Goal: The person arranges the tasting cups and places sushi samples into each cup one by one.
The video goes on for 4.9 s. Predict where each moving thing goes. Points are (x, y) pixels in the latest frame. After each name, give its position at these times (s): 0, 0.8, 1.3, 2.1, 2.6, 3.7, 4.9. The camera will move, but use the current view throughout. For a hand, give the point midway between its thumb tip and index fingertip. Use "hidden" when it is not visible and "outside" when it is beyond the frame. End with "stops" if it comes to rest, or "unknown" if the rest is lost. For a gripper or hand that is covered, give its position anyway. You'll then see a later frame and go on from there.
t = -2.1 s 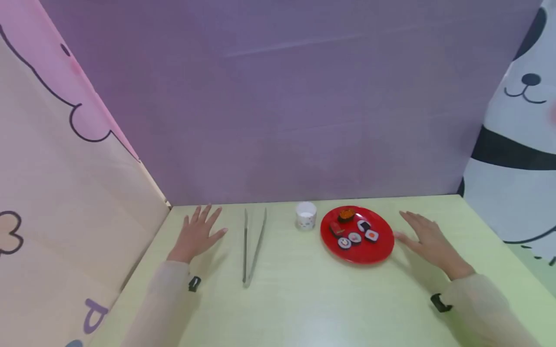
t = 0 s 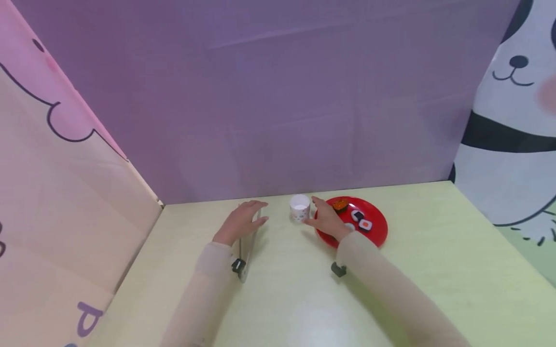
white patterned paper cup: (300, 206) (300, 206) (300, 206) (303, 204) (301, 200) (279, 193) (282, 208)
left hand: (269, 211) (292, 207) (300, 208) (301, 210) (299, 204) (281, 196) (290, 207)

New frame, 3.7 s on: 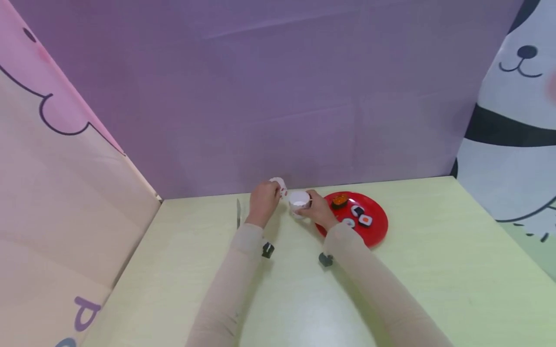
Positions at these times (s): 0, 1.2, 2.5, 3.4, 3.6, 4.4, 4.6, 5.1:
white patterned paper cup: (278, 188) (281, 203) hidden hidden hidden (279, 203) stops
white patterned paper cup: (299, 200) (299, 200) (301, 194) (287, 193) (288, 199) (285, 220) stops
left hand: (280, 191) (289, 202) (300, 199) (290, 200) (292, 205) (290, 226) stops

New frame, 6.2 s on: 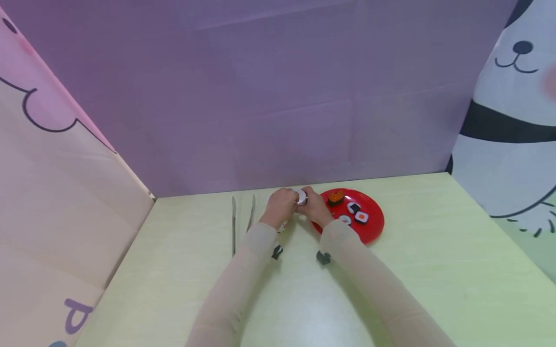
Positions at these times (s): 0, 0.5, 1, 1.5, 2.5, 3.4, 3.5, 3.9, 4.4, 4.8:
white patterned paper cup: (300, 197) (300, 196) (300, 195) (297, 190) (294, 215) (300, 229) (299, 228) stops
left hand: (297, 204) (296, 205) (296, 201) (294, 198) (294, 224) (299, 237) (298, 235) (297, 231) (301, 222) (296, 207)

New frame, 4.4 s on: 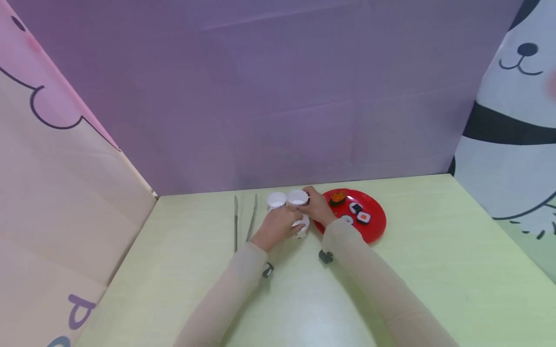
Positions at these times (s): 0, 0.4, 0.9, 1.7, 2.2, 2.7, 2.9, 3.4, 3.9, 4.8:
white patterned paper cup: (298, 198) (298, 198) (300, 198) (300, 197) (295, 192) (283, 187) (277, 191) (272, 228) (273, 241) (275, 238)
left hand: (303, 222) (298, 207) (295, 205) (295, 205) (292, 197) (280, 195) (276, 199) (271, 234) (270, 245) (276, 240)

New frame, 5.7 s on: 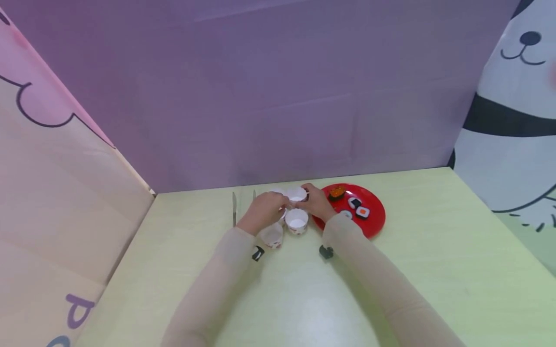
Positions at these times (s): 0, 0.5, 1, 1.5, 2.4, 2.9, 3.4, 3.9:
left hand: (289, 208) (295, 202) (295, 202) (294, 201) (292, 199) (289, 193) (288, 197) (290, 212)

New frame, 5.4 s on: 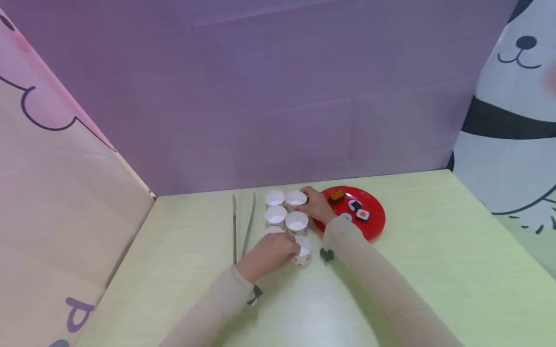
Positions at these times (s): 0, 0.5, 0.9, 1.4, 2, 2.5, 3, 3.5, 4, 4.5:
left hand: (294, 254) (294, 251) (294, 250) (294, 249) (295, 250) (289, 245) (277, 234) (261, 223) (246, 223) (241, 227)
right hand: (297, 199) (297, 200) (296, 200) (296, 200) (296, 199) (296, 197) (304, 192) (323, 190) (362, 184) (381, 194)

